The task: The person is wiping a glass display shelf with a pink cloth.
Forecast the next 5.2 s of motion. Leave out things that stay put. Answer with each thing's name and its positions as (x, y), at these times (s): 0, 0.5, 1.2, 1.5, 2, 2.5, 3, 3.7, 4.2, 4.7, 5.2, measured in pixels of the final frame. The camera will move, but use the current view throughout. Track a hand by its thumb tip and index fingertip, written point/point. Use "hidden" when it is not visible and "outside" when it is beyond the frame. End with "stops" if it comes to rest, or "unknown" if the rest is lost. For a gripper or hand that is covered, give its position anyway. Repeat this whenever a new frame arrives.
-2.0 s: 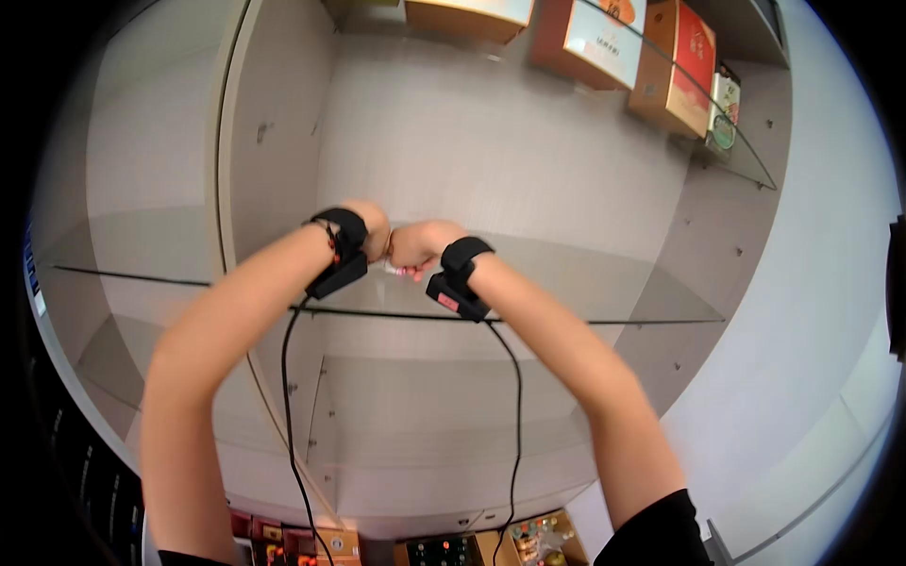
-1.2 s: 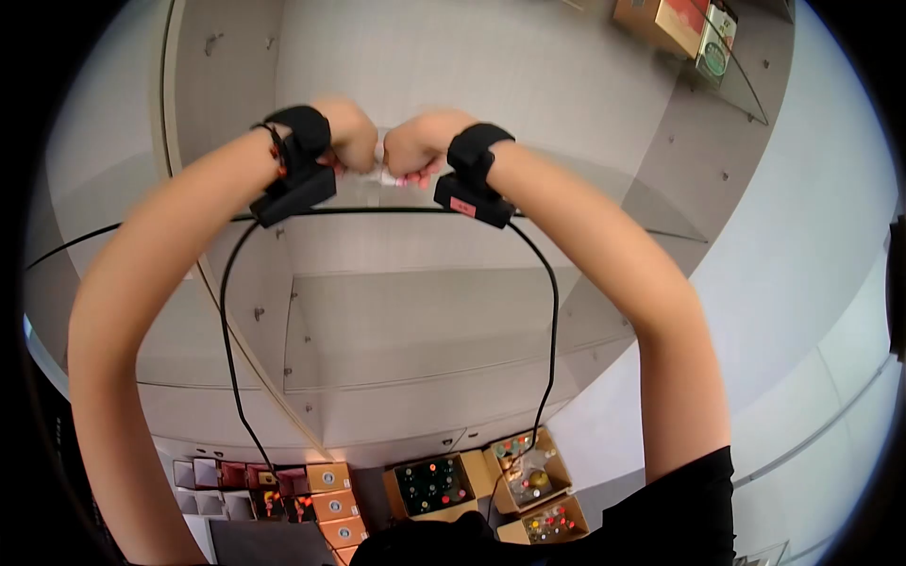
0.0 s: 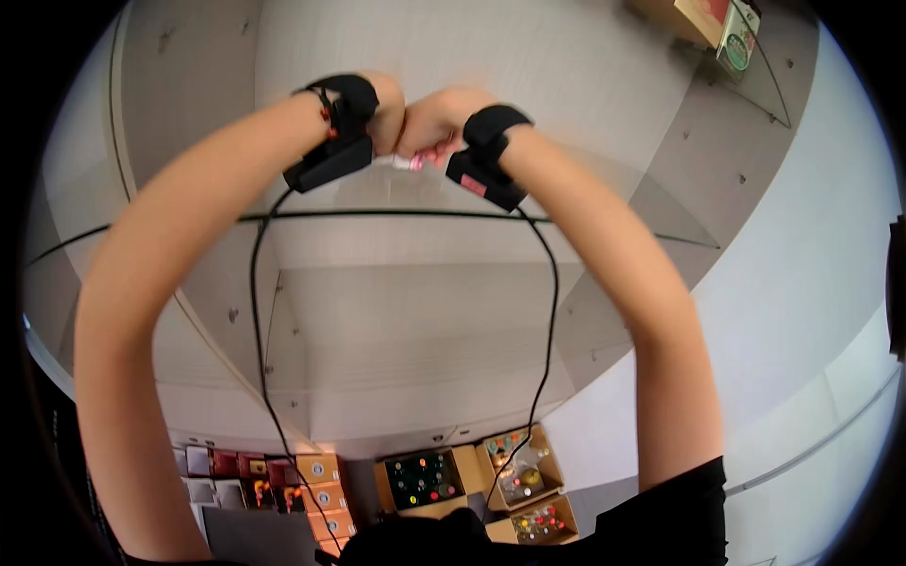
pink and white cloth: (408, 161) (407, 145) (422, 152) (413, 149) (432, 180) (434, 149) (451, 180) (448, 152) (467, 182) (464, 168) (480, 175)
left hand: (379, 149)/(366, 145) (383, 126)/(373, 128) (398, 137)/(387, 133) (392, 128)/(384, 130) (400, 162)/(386, 159) (408, 133)/(404, 135) (423, 170)/(408, 160) (428, 138)/(419, 136) (427, 162)/(421, 156) (436, 151)/(431, 147) (460, 154)/(449, 150)
right hand: (416, 154)/(424, 151) (410, 130)/(420, 134) (431, 140)/(440, 138) (421, 133)/(424, 129) (448, 168)/(452, 163) (444, 136)/(451, 132) (461, 165)/(474, 161) (452, 141)/(458, 133) (480, 169)/(480, 164) (477, 154)/(481, 152) (490, 157)/(494, 154)

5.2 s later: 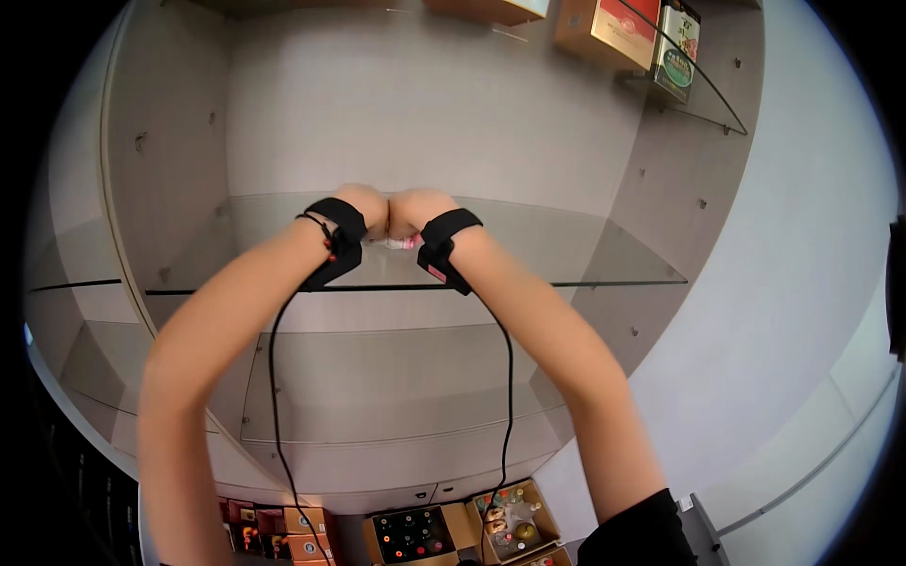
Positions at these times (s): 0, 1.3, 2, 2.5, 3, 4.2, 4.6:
right hand: (402, 226)/(408, 222) (401, 238)/(401, 231) (397, 229)/(402, 231) (407, 244)/(417, 238) (402, 220)/(405, 218) (389, 234)/(410, 222) (398, 221)/(400, 220)

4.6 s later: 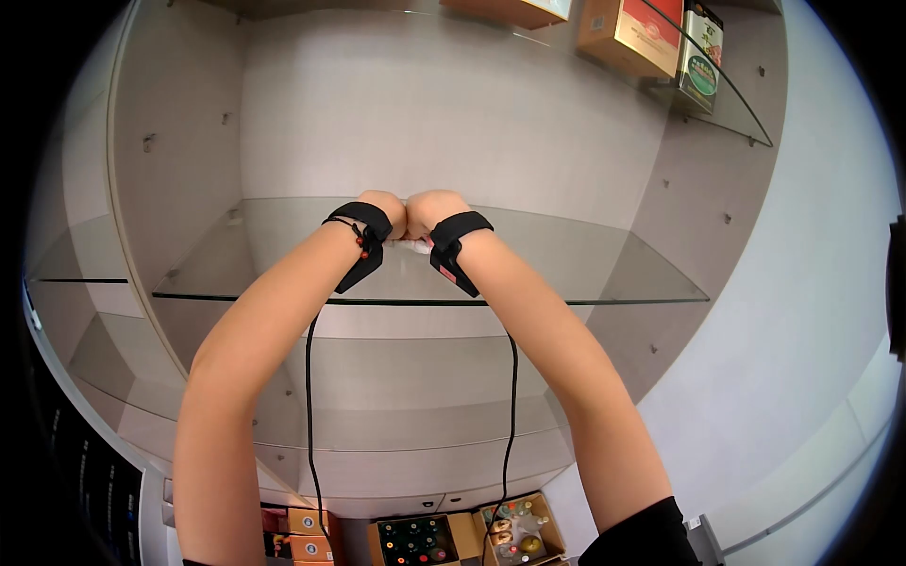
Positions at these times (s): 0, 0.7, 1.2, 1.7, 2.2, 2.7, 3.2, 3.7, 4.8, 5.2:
pink and white cloth: (413, 245) (430, 273) (430, 243) (446, 271) (452, 240) (456, 260) (465, 252) stops
left hand: (398, 226)/(387, 228) (396, 246)/(388, 252) (407, 232)/(401, 231) (421, 252)/(409, 254) (428, 228)/(420, 232) (432, 241)/(423, 245) (441, 236)/(430, 239) (431, 235)/(429, 235) (448, 234)/(440, 233) (437, 242)/(433, 244)
right hand: (417, 229)/(419, 228) (438, 260)/(445, 249) (430, 235)/(440, 227) (461, 259)/(462, 254) (457, 234)/(468, 229) (478, 251)/(479, 246) (475, 242)/(475, 241) (461, 240)/(482, 243) (477, 239)/(482, 237) (484, 253)/(490, 249)

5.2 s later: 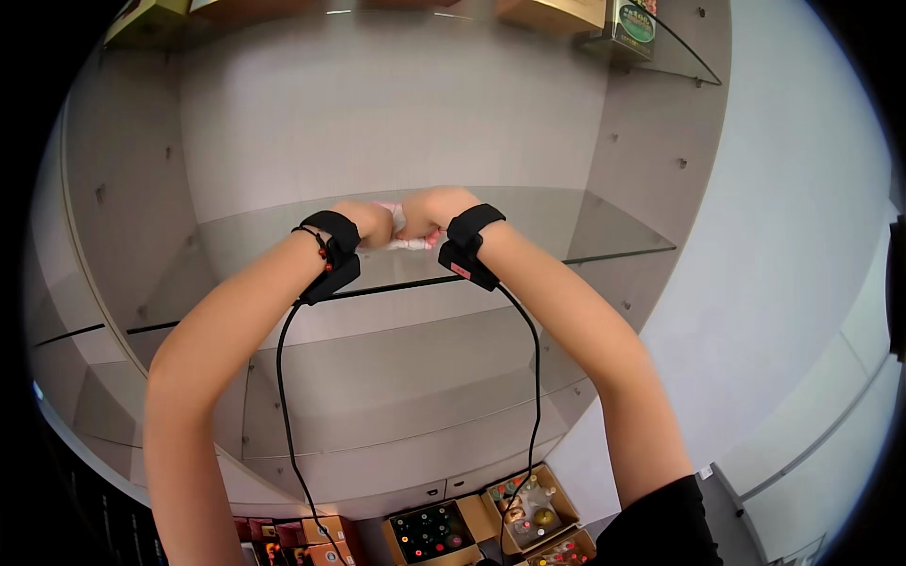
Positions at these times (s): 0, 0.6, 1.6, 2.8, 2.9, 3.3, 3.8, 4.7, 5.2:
right hand: (419, 234)/(425, 229) (417, 227)/(418, 224) (417, 229)/(420, 226) (405, 233)/(430, 231) (404, 233)/(431, 233) (423, 226)/(426, 228) (416, 230)/(428, 230) (401, 224)/(426, 224) (416, 239)/(437, 237)

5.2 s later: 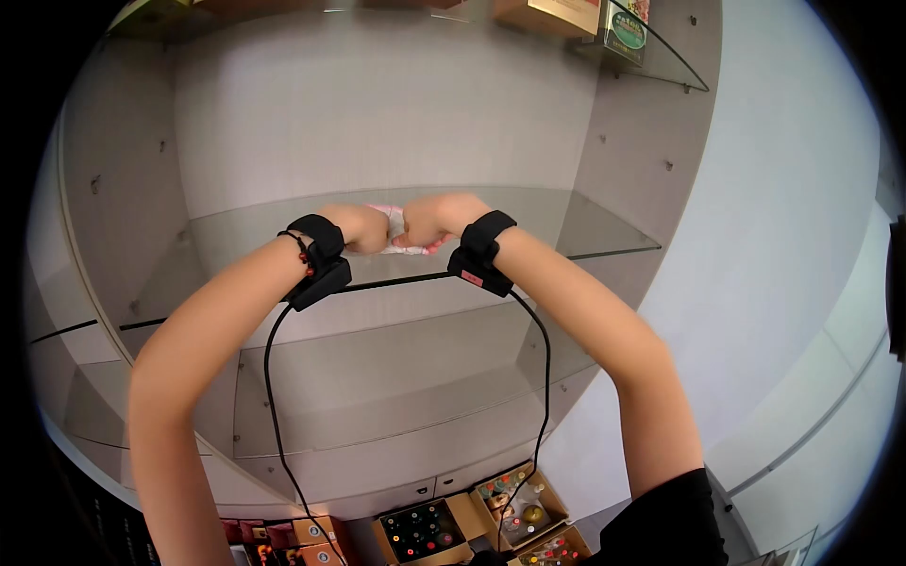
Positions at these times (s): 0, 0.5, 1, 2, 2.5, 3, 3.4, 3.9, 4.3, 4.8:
right hand: (403, 242)/(423, 240) (400, 249)/(420, 245) (394, 247)/(423, 247) (401, 251)/(423, 249) (411, 249)/(433, 248) (402, 249)/(439, 256) (411, 252)/(437, 254) (398, 251)/(435, 258) (401, 250)/(425, 252) (407, 247)/(441, 253)

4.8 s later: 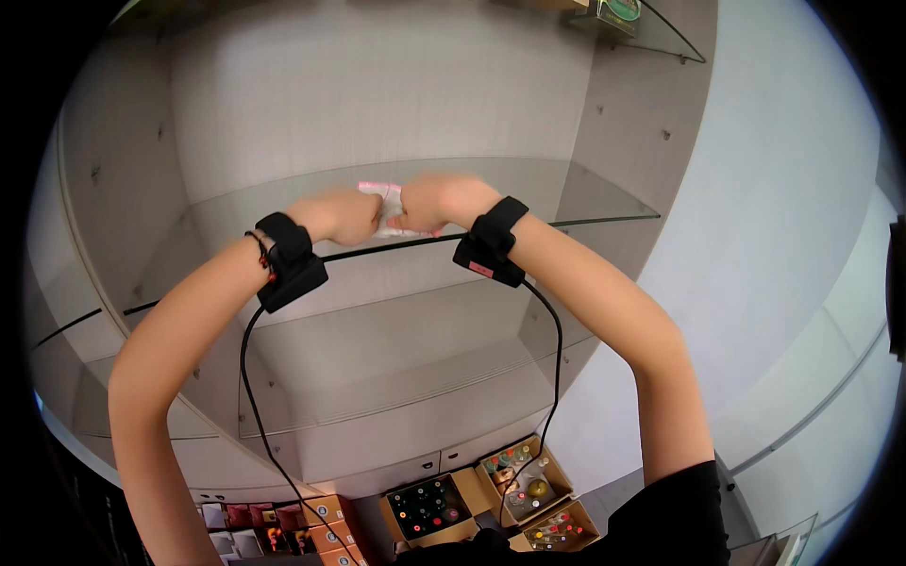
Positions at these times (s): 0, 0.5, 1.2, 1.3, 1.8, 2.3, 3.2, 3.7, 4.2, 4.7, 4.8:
pink and white cloth: (391, 207) (375, 205) (369, 209) (366, 208) (422, 199) (532, 191) (210, 227) (381, 222) (566, 197) (415, 197) (355, 202)
left hand: (371, 215)/(363, 214) (354, 216)/(348, 218) (348, 219)/(339, 217) (348, 217)/(338, 216) (404, 213)/(401, 208) (526, 196)/(520, 192) (191, 251)/(193, 252) (366, 218)/(352, 213) (569, 216)/(548, 212) (404, 207)/(408, 202) (348, 213)/(352, 209)
right hand: (394, 216)/(429, 222) (384, 218)/(398, 214) (380, 224)/(409, 222) (377, 222)/(402, 221) (427, 209)/(457, 210) (536, 198)/(550, 206) (231, 237)/(234, 233) (385, 215)/(379, 208) (584, 219)/(582, 223) (437, 214)/(437, 218) (381, 217)/(383, 220)

